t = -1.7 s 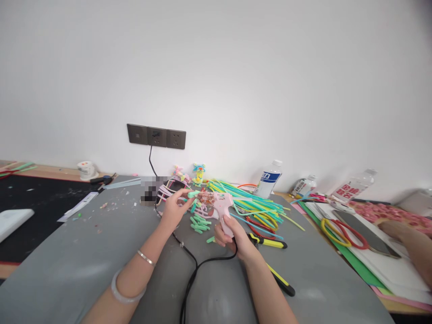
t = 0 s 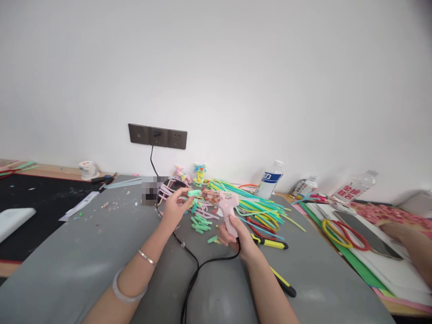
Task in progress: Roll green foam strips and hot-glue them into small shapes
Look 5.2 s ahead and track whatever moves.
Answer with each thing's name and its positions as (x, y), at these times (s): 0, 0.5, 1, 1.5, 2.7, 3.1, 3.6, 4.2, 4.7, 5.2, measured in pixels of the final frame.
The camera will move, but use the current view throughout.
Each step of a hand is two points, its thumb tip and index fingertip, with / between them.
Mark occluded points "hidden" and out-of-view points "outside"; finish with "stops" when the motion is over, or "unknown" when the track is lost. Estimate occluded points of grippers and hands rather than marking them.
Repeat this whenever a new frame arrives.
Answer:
pink hot glue gun: (226, 204) (224, 205) (227, 204) (227, 202) (164, 183) (108, 216) (114, 224) stops
glued bundle of green rolls: (194, 193) (194, 193) (193, 193) (194, 193) hidden (203, 209) (202, 204) (200, 201) stops
small green roll: (213, 239) (213, 239) (213, 239) (213, 239) (213, 239) (213, 239) (213, 239) (208, 240) (214, 193) (212, 199)
right hand: (229, 214)/(217, 219) (225, 216)/(216, 220) (229, 215)/(217, 216) (229, 214)/(216, 214) (163, 205)/(180, 180) (112, 234)/(127, 202) (135, 254)/(135, 244) (215, 238)/(213, 240) (213, 196)/(214, 195) (212, 201)/(210, 195)

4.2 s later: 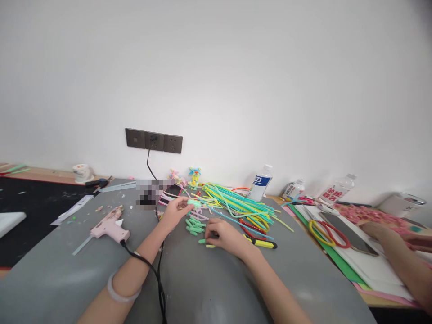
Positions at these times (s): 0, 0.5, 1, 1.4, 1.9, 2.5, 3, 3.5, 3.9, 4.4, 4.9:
small green roll: (203, 241) (208, 195) (206, 201) (207, 209) (208, 202) (208, 201) (202, 202) (199, 205) hidden hidden hidden
right hand: (209, 240)/(207, 242) (207, 198)/(208, 198) (206, 203)/(204, 197) (207, 202)/(209, 206) (212, 201)/(213, 201) (212, 200)/(210, 203) (206, 203)/(206, 206) (202, 205)/(204, 208) stops

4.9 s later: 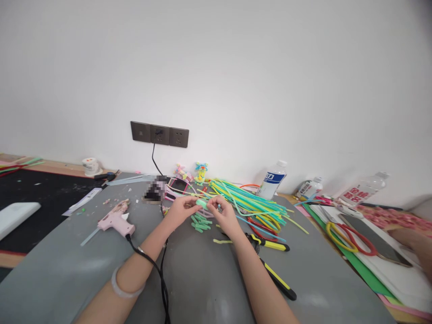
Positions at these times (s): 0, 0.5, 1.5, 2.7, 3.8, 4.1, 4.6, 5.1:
right hand: (208, 203)/(209, 208) (208, 203)/(208, 207) (205, 205)/(203, 200) (206, 207)/(208, 205) (208, 205)/(211, 204) (206, 205)/(209, 203) (204, 207)/(204, 201) (210, 202)/(208, 197)

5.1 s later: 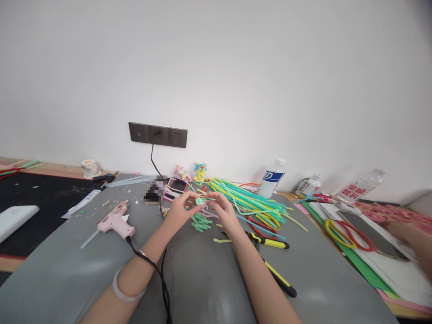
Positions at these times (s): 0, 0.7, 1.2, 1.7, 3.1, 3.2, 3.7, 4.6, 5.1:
pink hot glue gun: (115, 221) (115, 221) (115, 221) (114, 221) (205, 168) (218, 176) (219, 200) stops
glued bundle of green rolls: (200, 201) (197, 200) (199, 201) (199, 199) (190, 194) (195, 193) stops
left hand: (202, 206)/(199, 201) (203, 205)/(196, 204) (201, 201)/(200, 197) (199, 199)/(199, 195) (197, 196)/(194, 194) stops
right hand: (210, 202)/(208, 197) (201, 211)/(200, 204) (216, 194)/(218, 190) (120, 225)/(123, 208) (201, 185)/(197, 186) (215, 189)/(214, 192) (219, 208)/(214, 220) (217, 208)/(221, 227) (219, 207)/(222, 225)

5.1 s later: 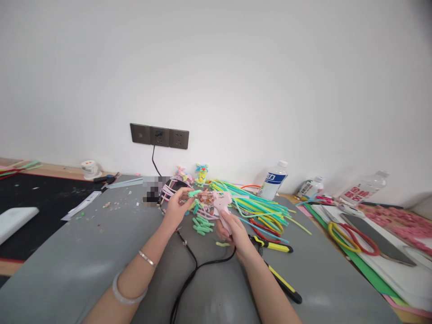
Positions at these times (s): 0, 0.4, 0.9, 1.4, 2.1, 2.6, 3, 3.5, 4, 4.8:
pink hot glue gun: (220, 202) (222, 202) (223, 202) (222, 203) (221, 203) (223, 202) (224, 201) (230, 199) (123, 193) (120, 220)
glued bundle of green rolls: (194, 193) (194, 193) (193, 192) (193, 192) (193, 195) (194, 194) (195, 194) (195, 195) (207, 211) (198, 200)
left hand: (195, 198)/(194, 193) (194, 197)/(192, 192) (193, 196)/(192, 191) (193, 196)/(191, 192) (197, 199)/(195, 194) (195, 198)/(193, 194) (194, 198)/(192, 194) (195, 199)/(193, 195) (206, 214)/(205, 210) (203, 205)/(201, 202)

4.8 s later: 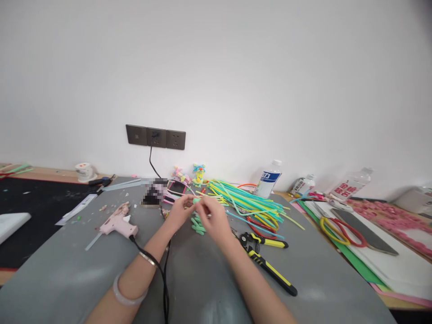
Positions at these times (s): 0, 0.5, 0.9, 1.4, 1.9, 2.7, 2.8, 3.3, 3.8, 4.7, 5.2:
glued bundle of green rolls: (196, 201) (197, 200) (198, 201) (201, 204) (201, 204) (203, 206) (204, 207) (205, 210) stops
small green roll: hidden (207, 227) (211, 210) (216, 211) (217, 207) (214, 205) (214, 205) (208, 210) hidden hidden hidden
left hand: (201, 205)/(199, 202) (198, 202)/(195, 200) (199, 204)/(196, 200) (201, 207)/(198, 203) (201, 207)/(198, 203) (202, 210)/(200, 204) (203, 210)/(201, 205) (207, 214)/(206, 209) stops
right hand: (195, 206)/(194, 215) (203, 227)/(201, 228) (213, 212)/(210, 208) (216, 209)/(216, 212) (218, 207)/(220, 211) (219, 205)/(219, 210) (218, 205)/(219, 209) (211, 209)/(213, 213) (211, 210)/(212, 214) (213, 210)/(213, 206) (212, 211)/(211, 204)

